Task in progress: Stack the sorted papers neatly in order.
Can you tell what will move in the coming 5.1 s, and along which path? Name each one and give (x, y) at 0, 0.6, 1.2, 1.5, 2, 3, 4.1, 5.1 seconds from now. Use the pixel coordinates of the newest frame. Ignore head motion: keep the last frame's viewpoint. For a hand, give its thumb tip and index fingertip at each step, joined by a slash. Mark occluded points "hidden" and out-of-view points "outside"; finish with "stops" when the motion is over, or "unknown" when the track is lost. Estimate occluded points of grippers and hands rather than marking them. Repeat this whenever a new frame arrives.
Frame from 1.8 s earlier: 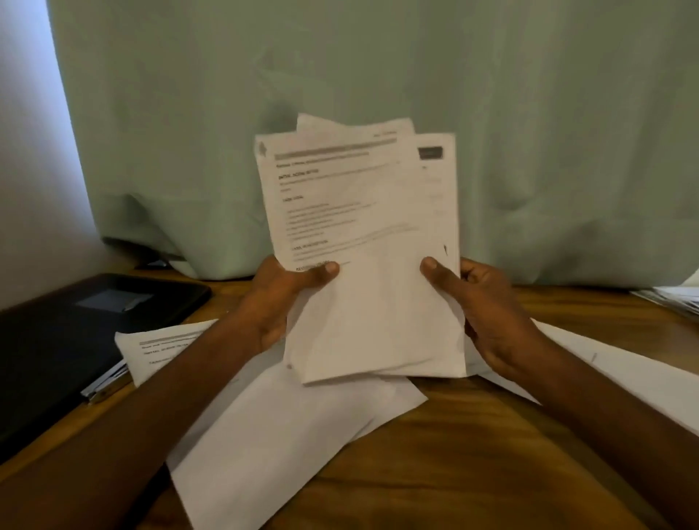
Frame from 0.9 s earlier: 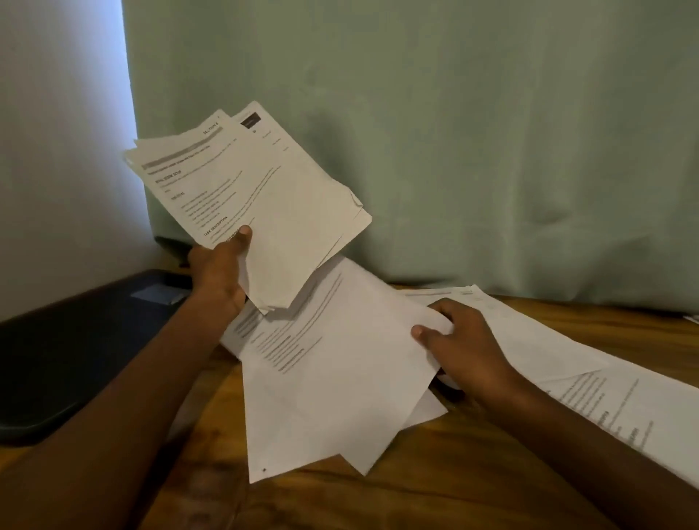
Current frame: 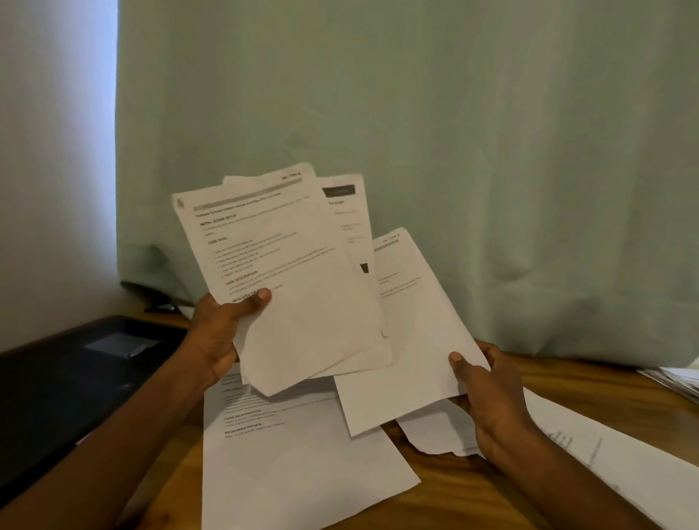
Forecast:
stack of printed papers: (289, 279) (295, 277) (339, 317) (347, 321) (351, 313) (226, 274) (289, 301) (322, 290)
printed sheet with rounded corner: (399, 333) (406, 337) (396, 472) (396, 472) (396, 472) (408, 432) (410, 444) (383, 460)
printed white sheet: (486, 394) (486, 394) (486, 394) (486, 394) (486, 394) (486, 394) (486, 394) (466, 366)
left hand: (269, 297)/(258, 271) (271, 297)/(257, 274) (304, 316)/(292, 288) (315, 319)/(300, 292) (301, 321)/(288, 292) (212, 308)/(198, 299) (273, 331)/(266, 319) (311, 319)/(300, 307)
right hand: (453, 350)/(467, 339) (455, 352)/(467, 342) (436, 326)/(401, 327) (417, 352)/(416, 345) (449, 330)/(459, 320) (400, 422)/(400, 407) (384, 417)/(398, 421) (488, 362)/(494, 361)

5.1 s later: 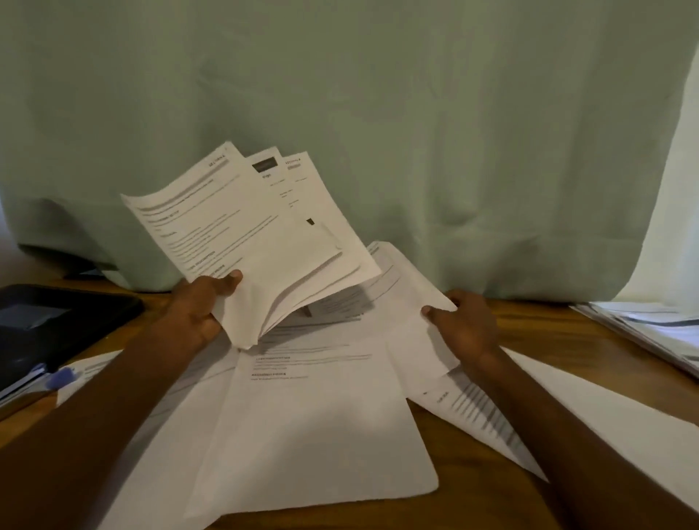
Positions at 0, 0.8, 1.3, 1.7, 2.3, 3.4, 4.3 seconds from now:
stack of printed papers: (253, 243) (285, 221) (282, 216) (286, 221) (303, 220) (344, 234) (348, 248)
printed white sheet: (399, 311) (459, 217) (451, 209) (435, 205) (425, 203) hidden hidden
left hand: (241, 274)/(232, 262) (268, 257)/(256, 233) (270, 253)/(257, 229) (268, 251)/(256, 231) (273, 246)/(262, 226) (284, 230)/(287, 213) (314, 291)/(307, 262)
right hand: (426, 306)/(433, 305) (488, 255)/(494, 252) (476, 250)/(479, 244) (445, 253)/(448, 243) (418, 263)/(410, 253) (424, 252)/(390, 237) (384, 292)/(389, 284)

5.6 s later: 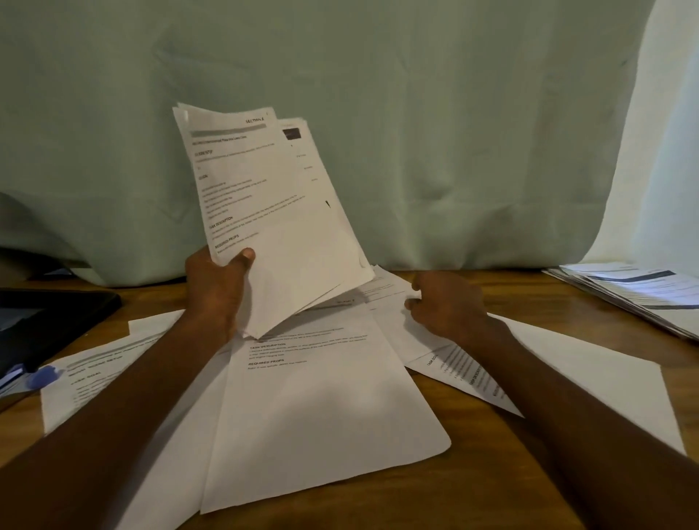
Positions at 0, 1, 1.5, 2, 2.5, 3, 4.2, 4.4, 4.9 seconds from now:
stack of printed papers: (273, 221) (266, 224) (267, 211) (259, 208) (257, 210) (265, 208) (296, 228) (296, 229) (319, 233)
printed white sheet: (399, 311) (395, 240) (425, 195) (433, 205) (454, 188) (416, 210) (424, 200) stops
left hand: (248, 247)/(236, 231) (244, 249)/(230, 236) (247, 243)/(226, 224) (242, 240)/(220, 223) (241, 242)/(215, 221) (249, 242)/(226, 225) (267, 258)/(247, 240) (266, 258)/(246, 238) (283, 261)/(266, 236)
right hand: (404, 298)/(415, 289) (452, 245)/(451, 240) (471, 233)/(474, 229) (469, 243)/(479, 230) (479, 224)/(507, 201) (433, 242)/(424, 215) (403, 237)/(404, 239) (403, 240)/(404, 242) (399, 241)/(402, 243)

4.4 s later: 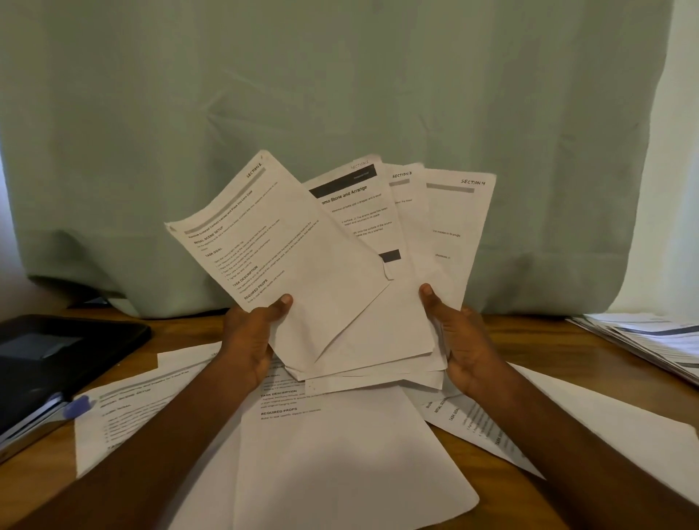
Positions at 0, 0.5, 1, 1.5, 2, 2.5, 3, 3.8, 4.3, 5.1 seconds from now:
stack of printed papers: (322, 273) (344, 277) (283, 266) (279, 254) (341, 290) (341, 307) (347, 310) (360, 305) (348, 276) (387, 261)
printed white sheet: (450, 251) (447, 250) (443, 259) (458, 269) (447, 282) (424, 299) (425, 290) hidden hidden hidden
left hand: (292, 299)/(275, 279) (308, 303)/(293, 278) (276, 296)/(255, 283) (279, 295)/(265, 270) (305, 304)/(292, 281) (316, 327)/(309, 298) (312, 345)/(315, 310) (329, 320)/(313, 270) (314, 277)/(300, 252) (312, 283)/(315, 279)
right hand: (425, 288)/(425, 288) (421, 289)/(423, 290) (465, 283)/(480, 262) (470, 290)/(472, 277) (443, 309)/(417, 286) (403, 317)/(391, 304) (418, 309)/(409, 301) (443, 266)/(445, 253) (452, 252)/(399, 261) (425, 274)/(430, 255)

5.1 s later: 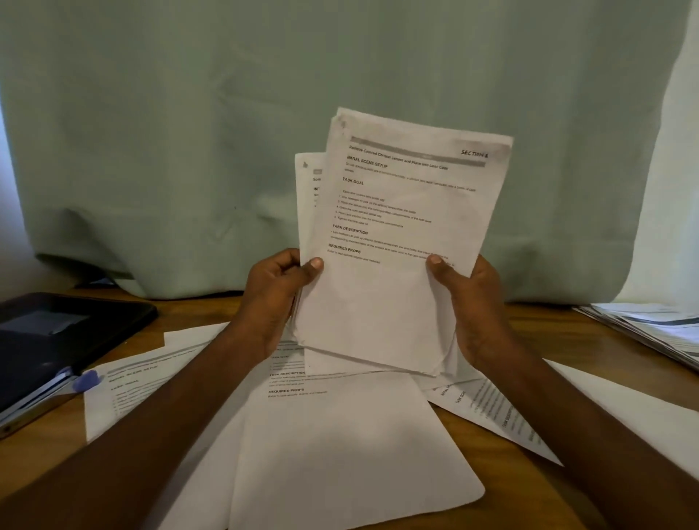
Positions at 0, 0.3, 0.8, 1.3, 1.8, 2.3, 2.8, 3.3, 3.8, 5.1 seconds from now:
stack of printed papers: (395, 243) (390, 260) (364, 265) (360, 261) (367, 256) (274, 227) (227, 263) (209, 261) (218, 256) (101, 246)
printed sheet with rounded corner: (344, 428) (344, 428) (344, 428) (344, 428) (344, 428) (344, 428) (346, 432) (325, 450) (325, 450) (382, 464)
printed white sheet: (423, 347) (423, 347) (423, 347) (423, 347) (423, 347) (423, 347) (423, 347) (380, 351) (407, 344) (468, 335)
left hand: (319, 264)/(321, 260) (323, 269)/(323, 257) (317, 278)/(311, 259) (313, 279)/(306, 265) (334, 280)/(325, 254) (247, 250)/(228, 244) (219, 297)/(203, 283) (205, 295)/(193, 281) (208, 297)/(197, 284) (113, 287)/(95, 280)
right hand: (433, 256)/(439, 238) (425, 262)/(442, 242) (422, 276)/(426, 270) (443, 258)/(446, 247) (402, 283)/(405, 259) (413, 296)/(412, 292) (344, 375)/(386, 349) (386, 335)/(393, 320) (368, 352)/(377, 337) (273, 434)/(258, 400)

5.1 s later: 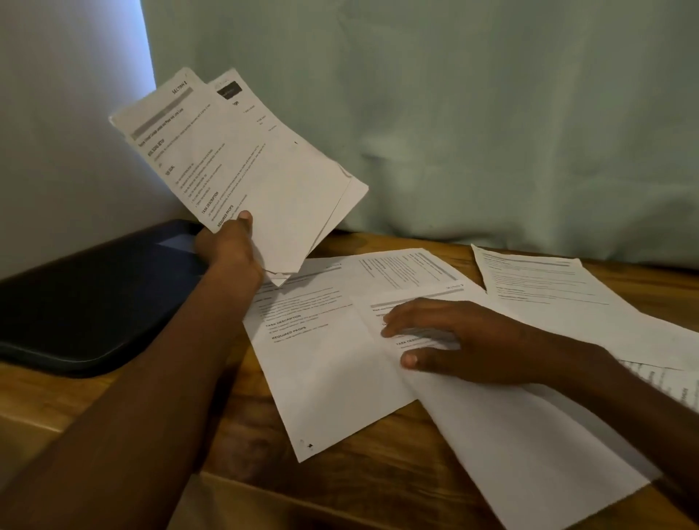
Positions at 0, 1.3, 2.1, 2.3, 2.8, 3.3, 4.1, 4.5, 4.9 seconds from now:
stack of printed papers: (242, 177) (247, 134) (370, 218) (392, 225) (406, 222) (404, 218) (421, 193) (424, 195) (433, 207)
printed sheet with corner mark: (328, 350) (383, 156) (504, 253) (512, 296) (559, 190) (559, 161) hidden hidden hidden
left hand: (253, 215)/(237, 208) (265, 187)/(243, 179) (354, 232)/(335, 212) (358, 239)/(347, 218) (373, 247)/(361, 216) (363, 243)/(353, 214) (381, 204)/(373, 176) (384, 165)/(362, 136) (369, 229)/(359, 202)
right hand: (406, 355)/(383, 326) (385, 164)/(390, 155) (511, 208)/(497, 204) (472, 232)/(468, 220) (504, 201)/(492, 204) (533, 186)/(522, 179) (470, 205)/(474, 178) (476, 192)/(482, 165) (480, 245)/(484, 228)

